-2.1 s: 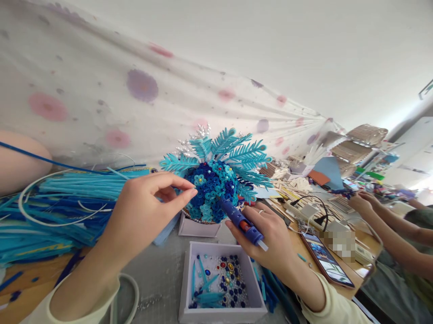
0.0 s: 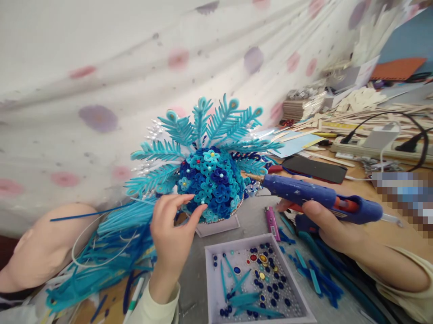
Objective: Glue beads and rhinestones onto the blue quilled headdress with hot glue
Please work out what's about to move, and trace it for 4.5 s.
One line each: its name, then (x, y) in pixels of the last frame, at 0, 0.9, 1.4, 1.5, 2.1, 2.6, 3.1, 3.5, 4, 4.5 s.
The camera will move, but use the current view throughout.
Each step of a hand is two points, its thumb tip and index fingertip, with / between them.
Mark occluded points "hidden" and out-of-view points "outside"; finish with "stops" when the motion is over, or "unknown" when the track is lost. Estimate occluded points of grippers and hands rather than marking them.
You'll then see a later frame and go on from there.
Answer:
blue hot glue gun: (318, 198) (320, 197) (321, 197) (321, 197) (320, 195) (302, 203) (295, 213) (297, 215) (292, 214) (292, 215)
left hand: (200, 202)/(194, 199) (197, 200)/(192, 198) (198, 197)/(190, 196) (197, 197)/(189, 197) (160, 208)/(172, 207) (210, 250)/(218, 256) (251, 261)/(250, 272) (249, 271)/(253, 277) (254, 269)/(258, 274) (257, 274)/(260, 281)
right hand: (297, 201)/(280, 202) (295, 201)/(283, 206) (295, 199)/(284, 205) (294, 199)/(281, 199) (307, 199)/(290, 208) (303, 201)/(298, 229) (296, 210)/(291, 242) (297, 214)/(293, 249) (293, 216)/(293, 248) (288, 214)/(288, 247)

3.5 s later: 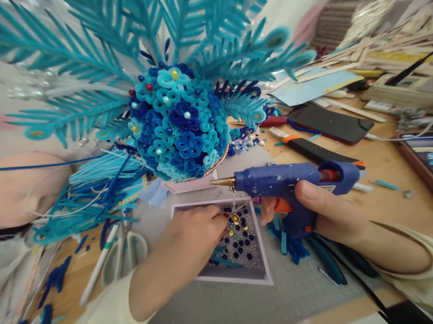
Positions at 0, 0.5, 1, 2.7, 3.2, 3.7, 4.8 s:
blue hot glue gun: (294, 183) (286, 181) (284, 181) (251, 186) (287, 139) (274, 146) (294, 145)
light blue pearl bead: hidden hidden hidden (89, 171) (127, 198) (141, 200) (149, 201)
left hand: (220, 227)/(223, 233) (225, 226)/(228, 231) (224, 234)/(226, 240) (66, 179)/(84, 171) (112, 201)/(113, 199) (129, 204)/(126, 202) (141, 205)/(135, 203)
right hand: (296, 183)/(271, 224) (287, 184)/(272, 222) (278, 179)/(265, 215) (209, 206)/(246, 211) (270, 138)/(273, 172) (258, 146)/(278, 171) (279, 144)/(272, 174)

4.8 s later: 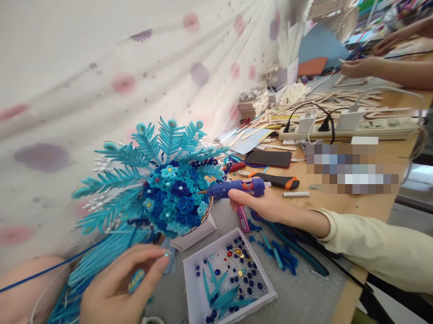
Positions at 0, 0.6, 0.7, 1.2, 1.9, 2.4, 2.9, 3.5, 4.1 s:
blue hot glue gun: (235, 189) (260, 174) (261, 173) (264, 171) (264, 171) (263, 172) (259, 179) (238, 211) (238, 209)
light blue pearl bead: (166, 255) (201, 199) (203, 198) (202, 196) hidden hidden (199, 196) stops
left hand: (163, 256)/(158, 258) (199, 197)/(198, 196) (200, 195)/(199, 195) (199, 193)/(197, 194) (197, 187)/(193, 181) (195, 188)/(192, 182) unknown
right hand: (225, 192)/(236, 206) (252, 170)/(249, 195) (253, 169)/(251, 195) (255, 167)/(253, 193) (257, 168)/(253, 194) (255, 169)/(252, 194) (252, 179)/(251, 200) (237, 210)/(242, 235) (236, 204)/(248, 233)

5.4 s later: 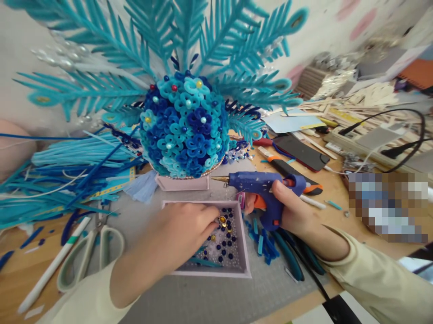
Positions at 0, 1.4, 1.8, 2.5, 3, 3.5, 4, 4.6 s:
blue hot glue gun: (265, 185) (258, 196) (286, 189) (228, 213) (199, 206) (197, 204) (197, 201) (188, 209)
dark blue bead: hidden hidden hidden (134, 212) (125, 183) (132, 181) (137, 183) (124, 176)
left hand: (215, 221)/(216, 224) (186, 218)/(206, 222) (135, 260)/(142, 266) (123, 209)/(135, 213) (121, 183)/(124, 184) (130, 180)/(133, 184) (132, 183)/(136, 186) (119, 177)/(125, 179)
right hand: (272, 179)/(252, 211) (255, 201)/(246, 218) (270, 195)/(261, 209) (203, 224)/(228, 217) (177, 209)/(202, 207) (176, 205)/(207, 206) (177, 204)/(205, 204) (171, 209)/(196, 216)

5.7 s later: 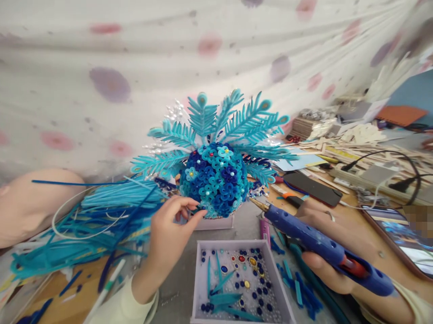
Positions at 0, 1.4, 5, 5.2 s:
blue hot glue gun: hidden (310, 236) hidden (287, 242)
left hand: (201, 208)/(197, 208) (188, 249)/(174, 253) (195, 209)/(180, 218) (198, 207)/(183, 214)

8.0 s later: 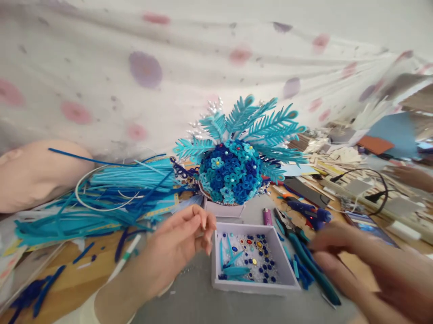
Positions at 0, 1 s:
left hand: (207, 216)/(203, 231) (217, 227)/(216, 245)
right hand: (315, 251)/(315, 251) (227, 235)/(220, 241)

